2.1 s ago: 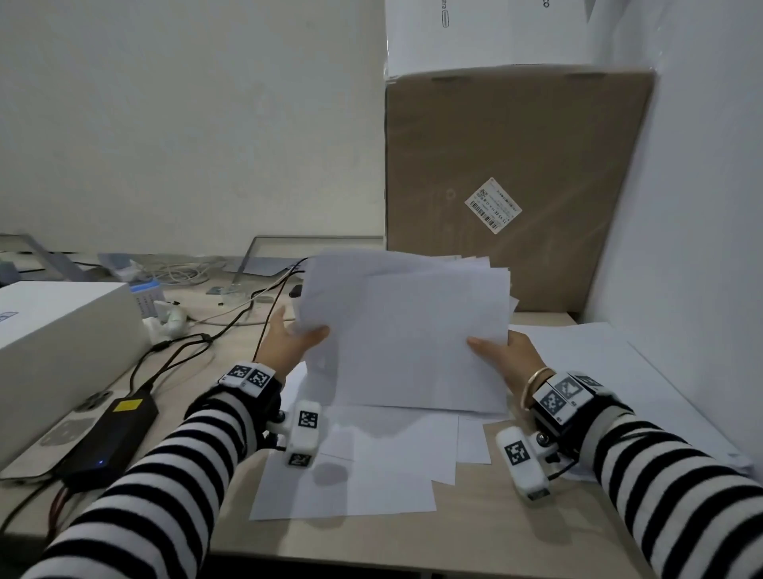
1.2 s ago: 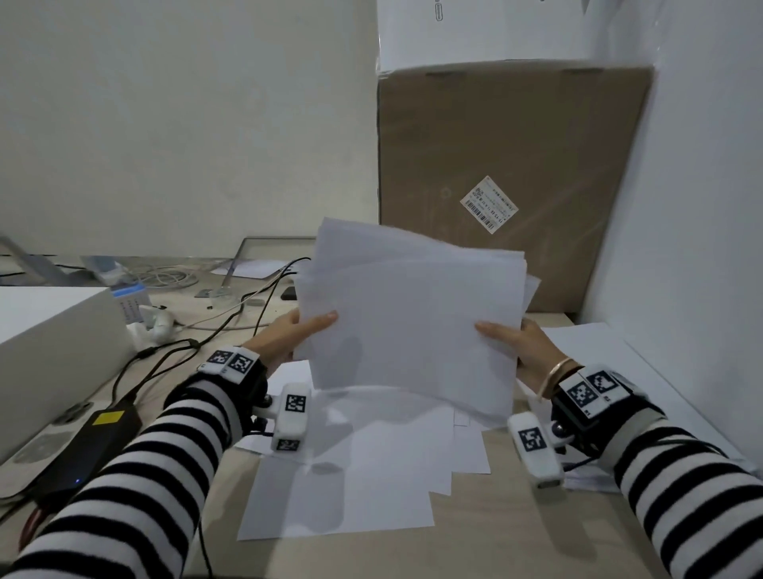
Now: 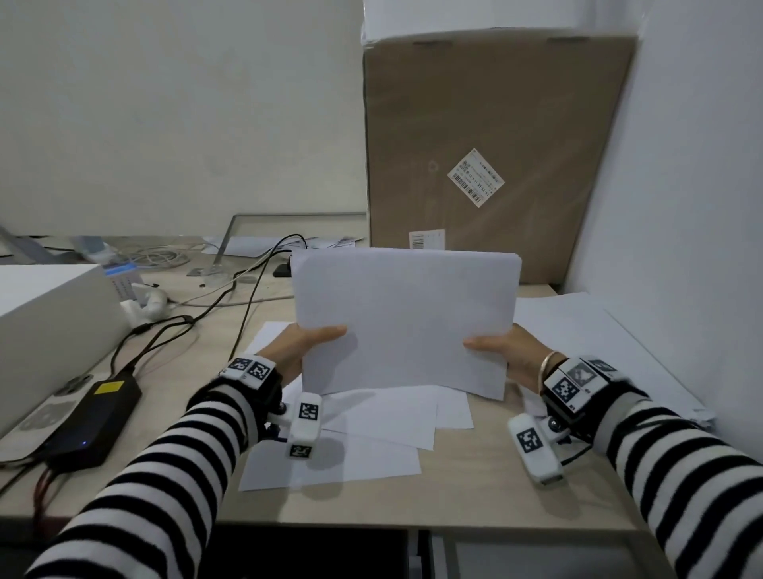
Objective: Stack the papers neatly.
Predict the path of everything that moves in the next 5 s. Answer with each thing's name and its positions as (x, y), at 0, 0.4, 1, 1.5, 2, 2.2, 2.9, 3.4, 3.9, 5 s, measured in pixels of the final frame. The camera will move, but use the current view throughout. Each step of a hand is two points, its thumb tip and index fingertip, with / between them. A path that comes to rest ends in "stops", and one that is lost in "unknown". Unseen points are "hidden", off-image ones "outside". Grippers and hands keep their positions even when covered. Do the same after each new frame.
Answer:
stack of white paper: (405, 322) (413, 322) (450, 308) (594, 297) (620, 346) (607, 356) stops
bunch of white paper sheets: (364, 430) (364, 430) (364, 430) (364, 430) (364, 430) (364, 430) (364, 430) (386, 378) (406, 312) (495, 291)
left hand: (353, 328)/(348, 319) (356, 346)/(355, 335) (373, 327)/(358, 319) (527, 331)/(539, 339) (549, 347)/(531, 355) (520, 349)/(512, 347) (316, 383)/(288, 366) (329, 394)/(318, 375) (305, 391)/(266, 373) (277, 319)/(281, 312)
right hand: (456, 344)/(456, 327) (468, 376)/(464, 354) (521, 360)/(517, 358) (590, 350)/(578, 348) (591, 366)/(609, 399) (580, 367)/(598, 402) (421, 379)/(438, 371) (441, 379)/(448, 381) (472, 348)/(469, 338) (501, 345)/(499, 335)

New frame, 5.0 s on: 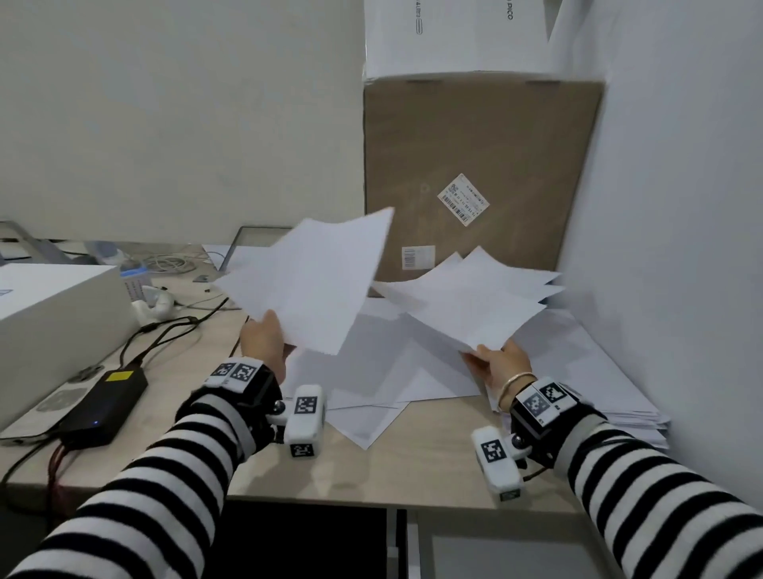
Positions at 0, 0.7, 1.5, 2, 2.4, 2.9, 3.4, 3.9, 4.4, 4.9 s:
bunch of white paper sheets: (471, 298) (399, 318) (392, 312) (387, 317) (391, 369) (343, 346) (334, 347) (343, 344) (414, 338) (390, 345)
left hand: (276, 317)/(280, 312) (327, 335)/(306, 322) (336, 328)/(334, 314) (333, 320)/(327, 317) (325, 341)/(313, 338) (272, 360)/(265, 367) (268, 362)/(273, 372) (280, 351)/(279, 362) (309, 327)/(319, 342) (324, 349)/(326, 343)
right hand: (478, 349)/(477, 340) (474, 365)/(462, 359) (453, 335)/(454, 329) (471, 295)/(470, 294) (480, 287)/(483, 282) (560, 288)/(559, 284) (559, 265)/(594, 325) (587, 347)/(583, 338) (533, 337)/(522, 331) (483, 357)/(485, 345)

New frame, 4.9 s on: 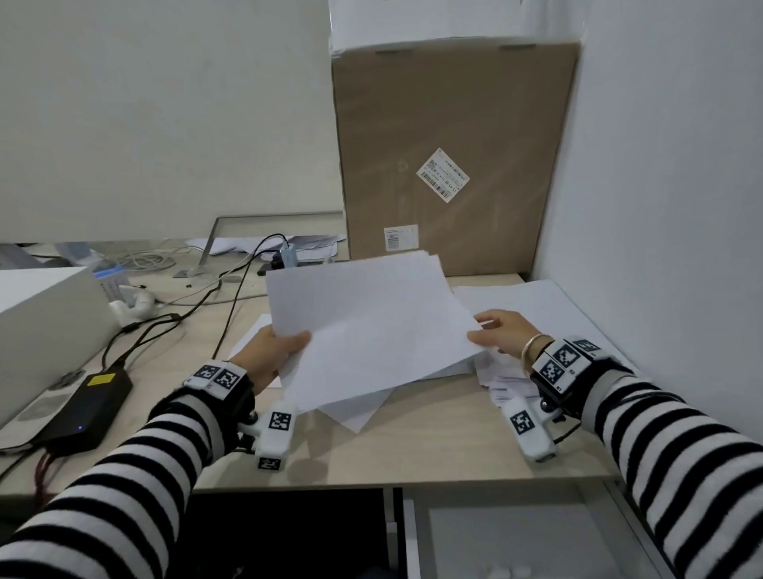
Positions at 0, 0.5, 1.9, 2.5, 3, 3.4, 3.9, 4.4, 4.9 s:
bunch of white paper sheets: (372, 328) (374, 314) (422, 313) (418, 298) (412, 303) (417, 304) (353, 359) (355, 362) (335, 374)
left hand: (309, 337)/(311, 331) (324, 332)/(320, 319) (283, 349)/(252, 343) (248, 346)/(234, 347) (258, 382)/(243, 394) (253, 373)/(240, 391) (277, 371)/(270, 388) (279, 380)/(276, 371) (248, 382)/(254, 363)
right hand: (469, 333)/(470, 322) (430, 328)/(430, 319) (468, 325)/(478, 325) (464, 318)/(471, 318) (464, 323)/(472, 323) (474, 326)/(482, 323) (416, 355)/(428, 348) (432, 338)/(440, 338) (455, 342)/(459, 344)

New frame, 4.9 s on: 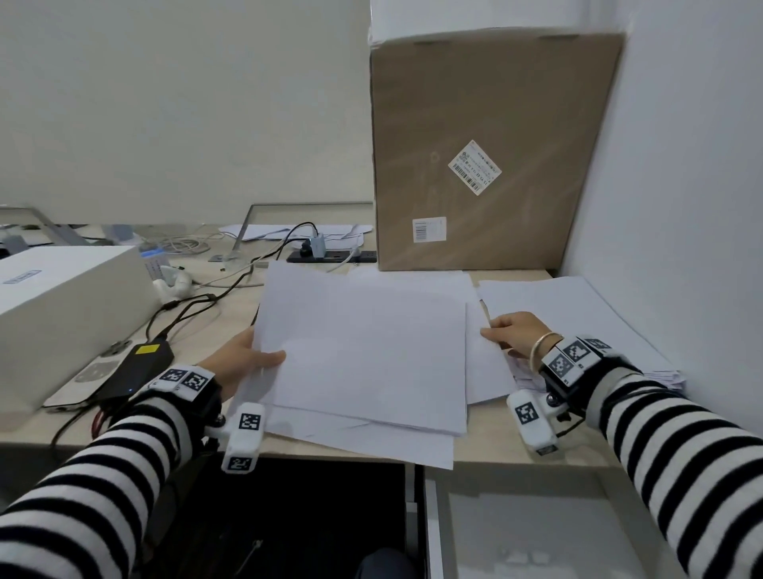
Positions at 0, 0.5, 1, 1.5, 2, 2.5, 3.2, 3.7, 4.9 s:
bunch of white paper sheets: (364, 356) (367, 348) (398, 342) (410, 294) (411, 310) (394, 311) (418, 313) (581, 276) (563, 312)
few loose white sheets: hidden hidden hidden hidden hidden hidden hidden (426, 296) (413, 330)
left hand: (282, 358)/(288, 340) (287, 354)/(292, 347) (324, 340)/(327, 328) (347, 307)/(346, 289) (353, 310)/(352, 295) (333, 308)/(330, 293) (359, 304)/(351, 294) (415, 301)/(410, 295) (400, 360)/(393, 356)
right hand: (481, 331)/(485, 334) (528, 294)/(524, 297) (480, 332)/(480, 328) (494, 292)/(494, 283) (471, 313)/(474, 311) (462, 321)/(461, 310) (503, 322)/(506, 332) (608, 307)/(607, 307) (476, 325)/(470, 327)

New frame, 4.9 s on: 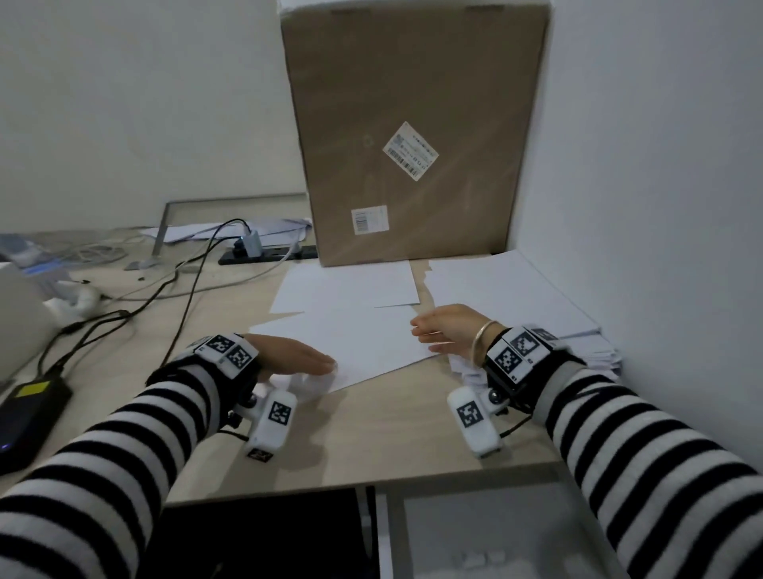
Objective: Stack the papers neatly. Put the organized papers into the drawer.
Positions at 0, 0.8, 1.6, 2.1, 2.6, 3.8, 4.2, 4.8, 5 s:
stack of white paper: (519, 310) (519, 310) (519, 310) (519, 310) (519, 310) (519, 310) (519, 310) (576, 308) (586, 306)
few loose white sheets: (352, 334) (358, 339) (304, 364) (320, 369) (310, 372) (414, 270) (504, 306) hidden hidden
left hand: (337, 371)/(333, 364) (370, 336)/(356, 308) (303, 416)/(279, 401) (266, 391)/(255, 405) (283, 384)/(264, 386) (359, 307)/(365, 296) (459, 327)/(448, 326) (463, 316)/(441, 327) (473, 316)/(455, 325)
right hand: (416, 324)/(411, 326) (407, 313)/(401, 310) (371, 396)/(382, 382) (378, 396)/(382, 372) (365, 410)/(356, 396) (484, 299)/(482, 300) (551, 323)/(564, 298) (548, 360)/(540, 329) (550, 359)/(539, 330)

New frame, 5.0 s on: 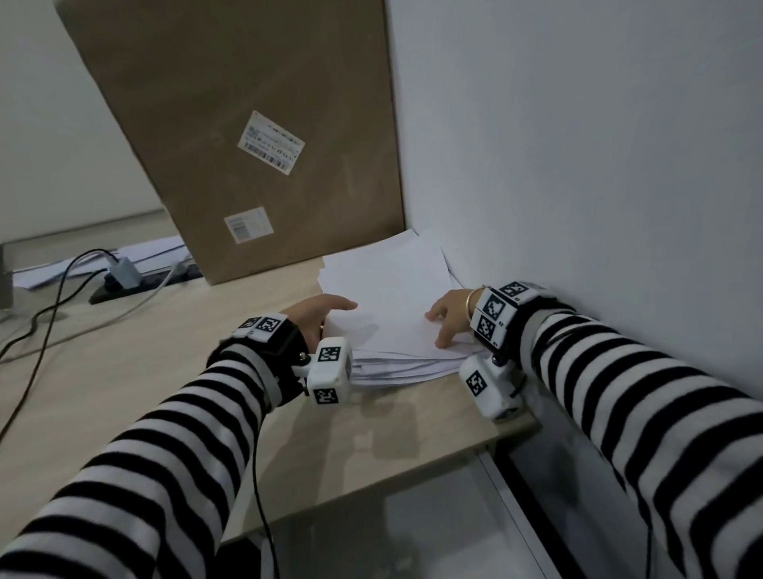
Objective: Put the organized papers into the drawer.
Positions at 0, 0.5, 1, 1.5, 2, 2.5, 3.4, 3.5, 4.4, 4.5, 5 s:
stack of white paper: (391, 304) (393, 297) (369, 306) (203, 325) (103, 226) (178, 295) (198, 283) (202, 290) (217, 286) (220, 287) (165, 367)
left hand: (354, 314)/(344, 325) (351, 297)/(351, 307) (341, 327)/(348, 325) (218, 367)/(237, 334) (179, 280)/(178, 253) (224, 294)/(224, 277) (233, 286)/(235, 262) (239, 308)/(244, 280) (245, 284)/(249, 267) (247, 279)/(247, 265) (226, 272)/(222, 217)
right hand: (439, 344)/(432, 313) (438, 343)/(430, 311) (422, 348)/(421, 318) (380, 300)/(366, 301) (315, 276)/(314, 244) (308, 295)/(316, 280) (321, 279)/(338, 253) (314, 294)/(336, 266) (338, 287)/(342, 269) (340, 281)/(347, 265) (348, 254)/(358, 244)

